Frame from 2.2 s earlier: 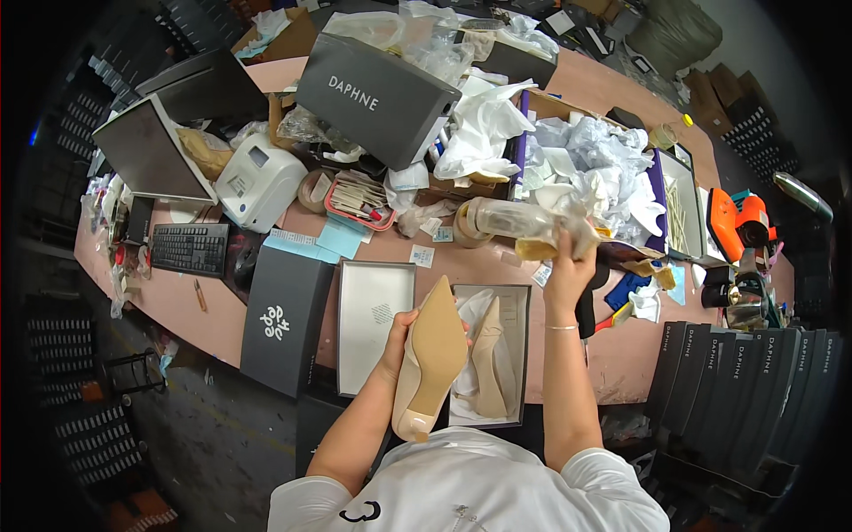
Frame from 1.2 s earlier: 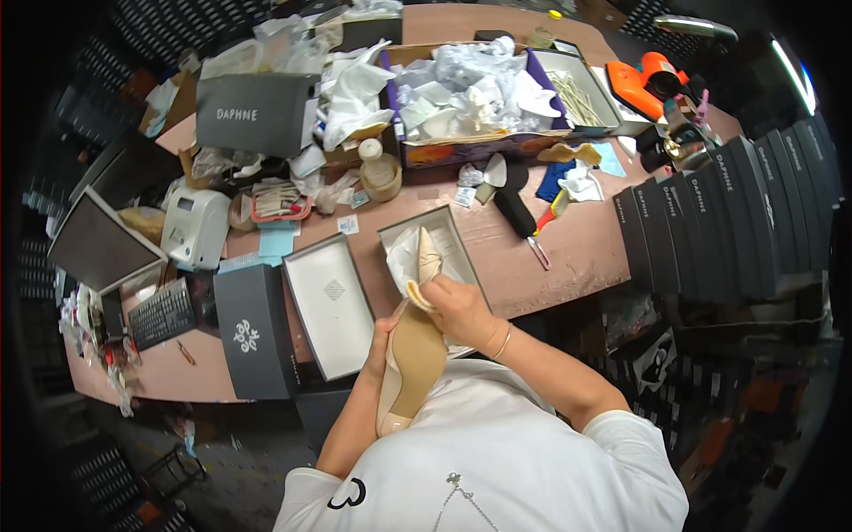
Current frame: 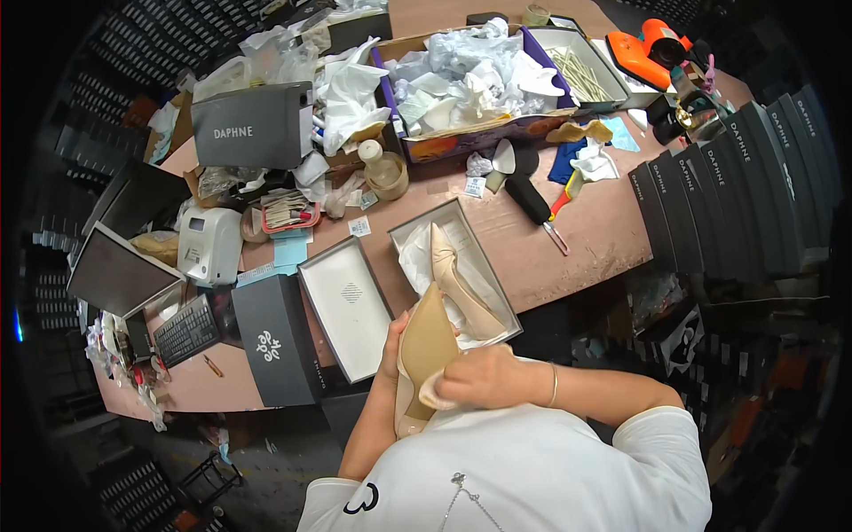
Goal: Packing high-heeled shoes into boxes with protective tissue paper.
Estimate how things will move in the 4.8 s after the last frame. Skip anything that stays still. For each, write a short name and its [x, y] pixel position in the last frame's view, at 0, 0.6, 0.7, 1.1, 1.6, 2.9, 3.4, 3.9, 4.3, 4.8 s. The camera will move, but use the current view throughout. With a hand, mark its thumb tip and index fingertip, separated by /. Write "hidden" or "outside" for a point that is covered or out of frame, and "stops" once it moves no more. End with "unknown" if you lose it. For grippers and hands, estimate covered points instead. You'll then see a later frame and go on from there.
beige high-heeled shoe: [423, 354] [407, 348] [381, 346] [350, 315] [322, 319] [351, 335] [375, 325] [345, 301] [313, 327] [313, 327]
beige high-heeled shoe: [461, 285] [461, 285] [461, 285] [443, 299] [452, 279] [468, 302] [479, 294] [519, 241] stops
white and yellow cleaning pad: [433, 391] [497, 198] stops
white tissue shoe bag: [417, 259] [417, 259] [417, 259] [417, 259] [417, 259] [417, 259] [417, 259] [417, 259] [432, 282] [420, 273]
left hand: [399, 306]/[433, 290] [381, 332]/[429, 332] [362, 330]/[407, 328] [380, 325]/[373, 308] [383, 351]/[371, 319] [395, 338]/[423, 345] [419, 332]/[444, 341] [354, 315]/[338, 305] [408, 274]/[386, 257] [406, 256]/[397, 260]
right hand: [451, 383]/[450, 379] [481, 258]/[484, 233] [476, 299]/[480, 283] [464, 309]/[466, 288] [485, 299]/[477, 277] [469, 322]/[454, 335] [484, 320]/[461, 328] [459, 275]/[453, 243] [461, 278]/[462, 273] [445, 258]/[442, 232]

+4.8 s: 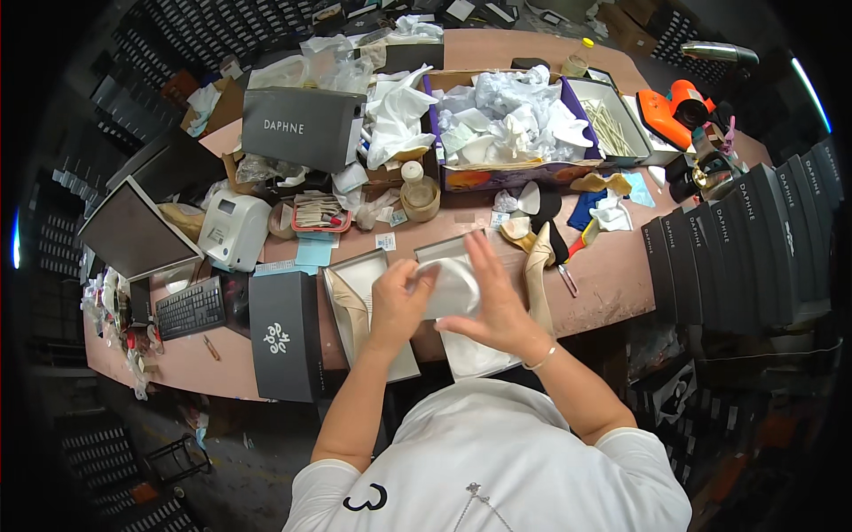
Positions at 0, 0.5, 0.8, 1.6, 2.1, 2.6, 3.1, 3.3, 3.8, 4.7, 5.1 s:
beige high-heeled shoe: [349, 309] [349, 309] [349, 309] [349, 309] [349, 309] [349, 309] [349, 309] [349, 309] [370, 326] [407, 355] [435, 326]
beige high-heeled shoe: [538, 277] [538, 277] [532, 274] [498, 316] [512, 343] hidden hidden hidden hidden hidden hidden
white tissue shoe bag: [450, 287] [428, 271] [453, 260] [456, 270] [476, 290] [548, 289] [547, 280] stops
white tissue shoe bag: [474, 355] [474, 355] [474, 355] [474, 355] [474, 355] [474, 355] [480, 321] [467, 311] [315, 356] [331, 375] [372, 276]
left hand: [433, 273]/[424, 276] [358, 280]/[353, 270] [404, 280]/[405, 272] [410, 297]/[422, 276] [465, 354]/[494, 329] [514, 363]/[517, 328] [468, 286]/[465, 279] [426, 286]/[406, 236] [264, 381]/[251, 372] [316, 326]/[315, 320] [360, 313]/[358, 302]
right hand: [470, 279]/[472, 255] [506, 303]/[516, 253] [521, 323]/[535, 304] [523, 317]/[490, 303] [527, 330]/[495, 302] [547, 300]/[541, 284] [528, 354]/[535, 325] [493, 290]/[487, 288] [394, 291]/[393, 286] [480, 344]/[465, 325] [512, 308]/[474, 317]

